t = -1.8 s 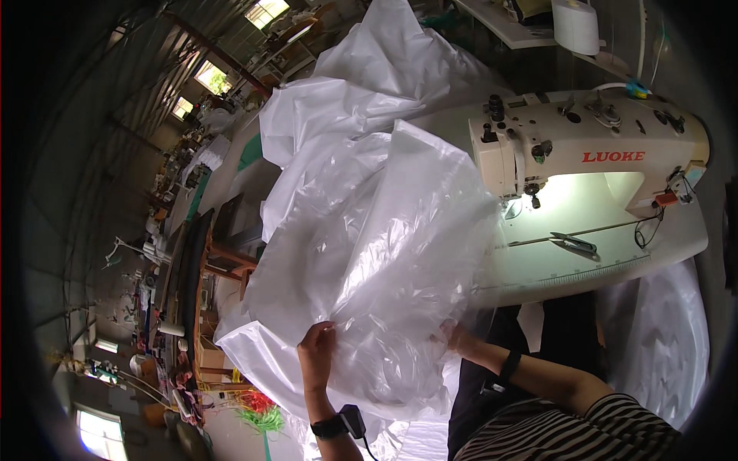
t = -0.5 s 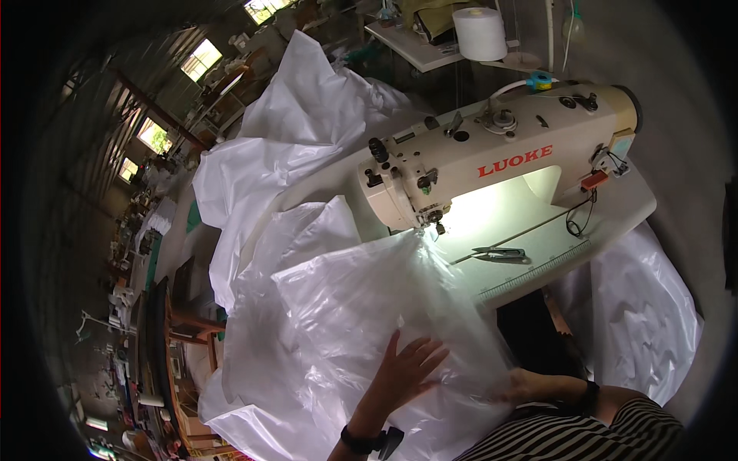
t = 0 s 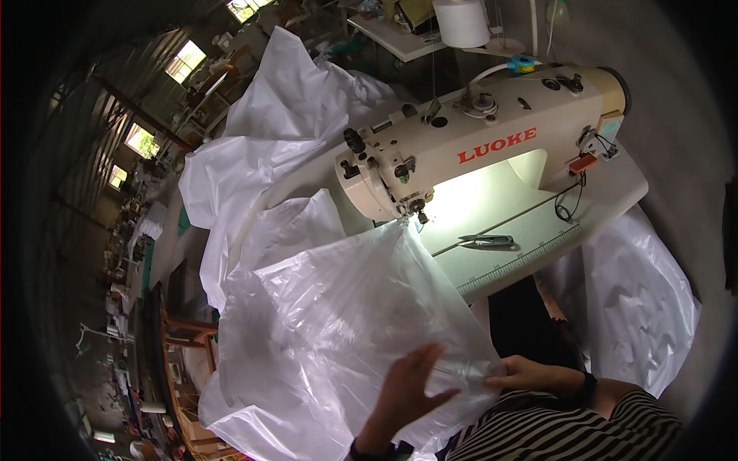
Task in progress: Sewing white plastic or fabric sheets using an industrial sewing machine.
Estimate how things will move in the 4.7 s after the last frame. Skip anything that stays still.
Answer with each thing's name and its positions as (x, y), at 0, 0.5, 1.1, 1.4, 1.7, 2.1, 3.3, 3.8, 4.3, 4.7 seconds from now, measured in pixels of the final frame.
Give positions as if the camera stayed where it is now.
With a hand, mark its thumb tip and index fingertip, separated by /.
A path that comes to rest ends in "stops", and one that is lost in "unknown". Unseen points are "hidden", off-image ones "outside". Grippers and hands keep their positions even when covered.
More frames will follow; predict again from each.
white plastic sheet with translucent liner: (352, 334) (353, 329) (356, 327) (354, 328) (352, 329) (351, 328) (348, 331) (350, 325) (336, 303) (344, 313)
left hand: (442, 373)/(439, 365) (486, 393)/(486, 388) (403, 309)/(392, 284) (430, 321)/(425, 295) (440, 314)/(438, 296) (434, 290)/(432, 270) (423, 294)/(427, 268) (377, 304)/(365, 280) (345, 265)/(335, 244) (312, 321)/(292, 306)
right hand: (486, 385)/(480, 383) (480, 350)/(472, 317) (486, 348)/(485, 317) (475, 332)/(470, 301) (479, 320)/(479, 287) (483, 316)/(471, 288) (469, 328)/(457, 300) (451, 325)/(439, 296) (430, 291)/(428, 257) (464, 414)/(461, 410)

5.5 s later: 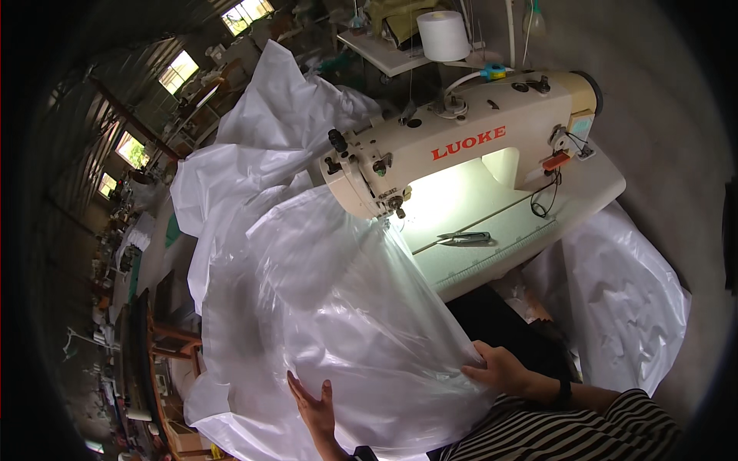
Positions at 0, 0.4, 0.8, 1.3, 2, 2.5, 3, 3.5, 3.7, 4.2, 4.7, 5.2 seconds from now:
white plastic sheet with translucent liner: (340, 323) (341, 321) (328, 313) (315, 286) (333, 305) (339, 313) (336, 314) (325, 309) (319, 306) (298, 275) (311, 296) (327, 308)
left hand: (326, 380)/(288, 371) (309, 392)/(306, 390) (276, 368)/(264, 370) (277, 311)/(265, 308) (336, 397)/(322, 390) (321, 414)/(310, 412) (311, 418)/(298, 416) (291, 423)/(281, 418) (266, 400)/(261, 400) (286, 352)/(276, 351) (291, 396)/(286, 396) (276, 399)/(274, 403)
right hand: (465, 367)/(466, 355) (471, 366)/(468, 339) (449, 358)/(434, 325) (422, 283)/(412, 262) (486, 378)/(478, 372) (483, 380)/(479, 364) (468, 365)/(466, 337) (472, 360)/(460, 327) (458, 366)/(447, 334) (432, 305)/(422, 280) (432, 378)/(421, 372) (462, 356)/(462, 339)

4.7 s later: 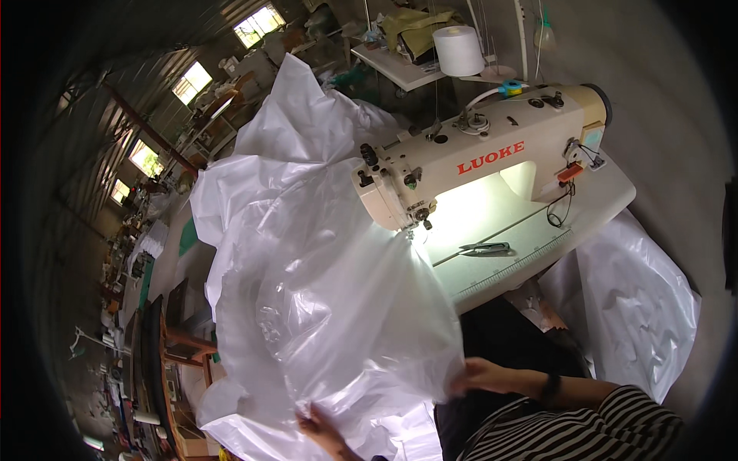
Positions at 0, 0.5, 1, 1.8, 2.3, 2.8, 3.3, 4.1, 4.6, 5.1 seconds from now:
white plastic sheet with translucent liner: (334, 305) (350, 317) (343, 316) (324, 297) (341, 307) (340, 305) (341, 306) (333, 302) (320, 296) (307, 299)
left hand: (310, 404)/(305, 404) (295, 407)/(293, 411) (257, 386)/(254, 393) (280, 356)/(280, 366) (263, 356)/(265, 368) (268, 348)/(252, 347) (343, 364)/(297, 349) (272, 341)/(259, 327) (279, 328)/(268, 321) (282, 368)/(270, 367)
right hand: (453, 385)/(442, 379) (482, 363)/(482, 346) (476, 367)/(466, 337) (442, 309)/(438, 280) (468, 314)/(457, 310) (472, 328)/(475, 329) (470, 325)/(469, 323) (453, 321)/(445, 297) (404, 278)/(400, 255) (477, 261)/(480, 243)

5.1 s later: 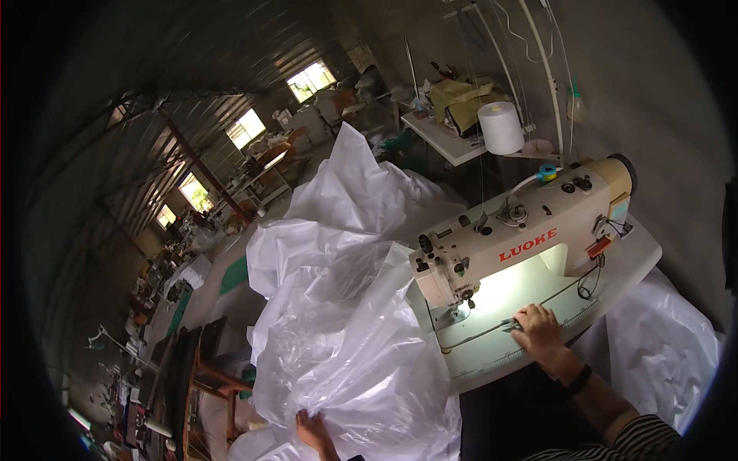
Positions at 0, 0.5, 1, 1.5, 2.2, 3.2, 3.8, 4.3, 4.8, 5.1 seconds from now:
white plastic sheet with translucent liner: (352, 357) (358, 359) (357, 358) (359, 382) (341, 406) outside (224, 357) (317, 374) (359, 418) (372, 409)
metal thread snips: (517, 324) (457, 325) (464, 327) (488, 324) hidden (508, 322) stops
left hand: (317, 415)/(306, 412) (319, 418)/(308, 415) (321, 420)/(311, 416) (366, 454)/(358, 447) (437, 416)/(431, 407) outside outside (302, 390)/(264, 376) outside (363, 420)/(332, 399)
right hand: (513, 332)/(516, 316) (453, 339)/(455, 329) (464, 331)/(466, 322) (489, 335)/(482, 306) (354, 301)/(331, 295) outside outside (430, 444)/(421, 439) (444, 413)/(433, 403) (480, 438)/(471, 433)

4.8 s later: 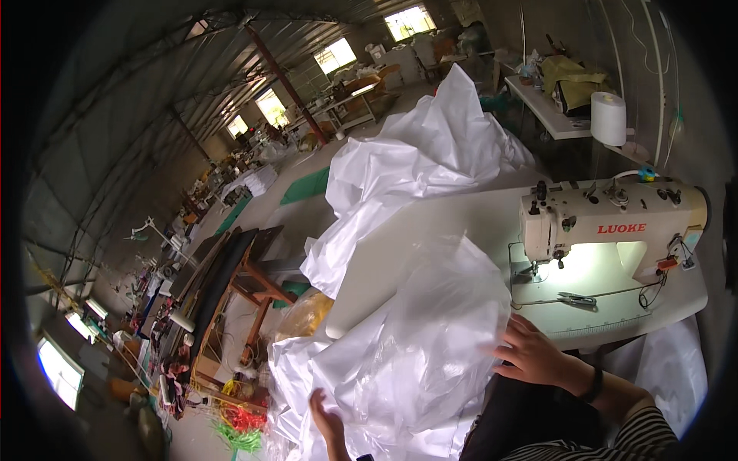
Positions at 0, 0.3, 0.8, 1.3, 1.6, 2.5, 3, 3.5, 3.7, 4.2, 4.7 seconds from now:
white plastic sheet with translucent liner: (409, 352) (427, 345) (447, 339) (413, 346) (377, 347) (398, 346) (379, 359) (396, 358) (388, 362) (177, 348) (324, 334)
left hand: (329, 412)/(320, 390) (413, 354)/(392, 324) (431, 363)/(416, 334) (366, 391)/(341, 377) (370, 420)/(347, 415) (381, 422)/(337, 419) (348, 412)/(345, 407) (374, 421)/(373, 417) (389, 417)/(381, 412) unknown
right hand: (499, 368)/(493, 354) (511, 408)/(504, 400) (492, 280)/(491, 246) (429, 201)/(442, 207) (377, 124)/(386, 128) (356, 32)/(371, 30) (411, 18)/(419, 18) unknown

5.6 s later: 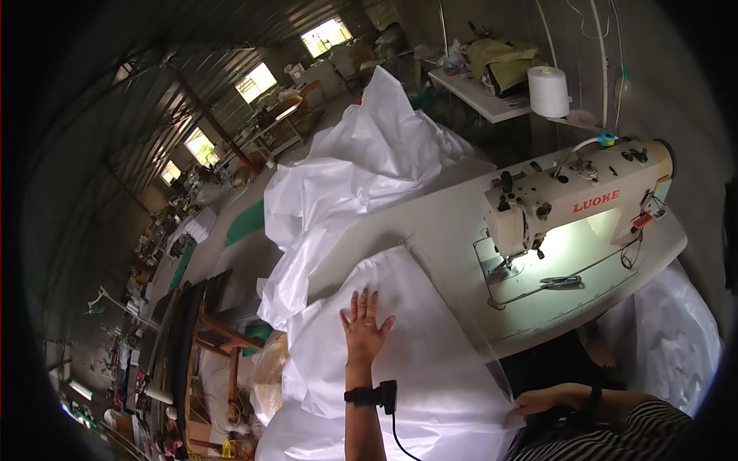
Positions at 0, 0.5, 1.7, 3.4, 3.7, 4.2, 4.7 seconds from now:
white plastic sheet with translucent liner: (386, 357) (415, 344) (430, 360) (440, 352) stops
left hand: (394, 320)/(378, 295) (453, 297)/(436, 275) (473, 324)/(459, 300) (466, 328)/(455, 302) (467, 327)/(456, 302) (519, 276)/(517, 273) (515, 282)/(514, 282)
right hand: (504, 420)/(507, 419) (533, 422)/(530, 415) (542, 260)/(519, 278) (527, 270)/(529, 273) (520, 278)/(520, 280) (525, 281)/(526, 284) (528, 282)/(528, 284)

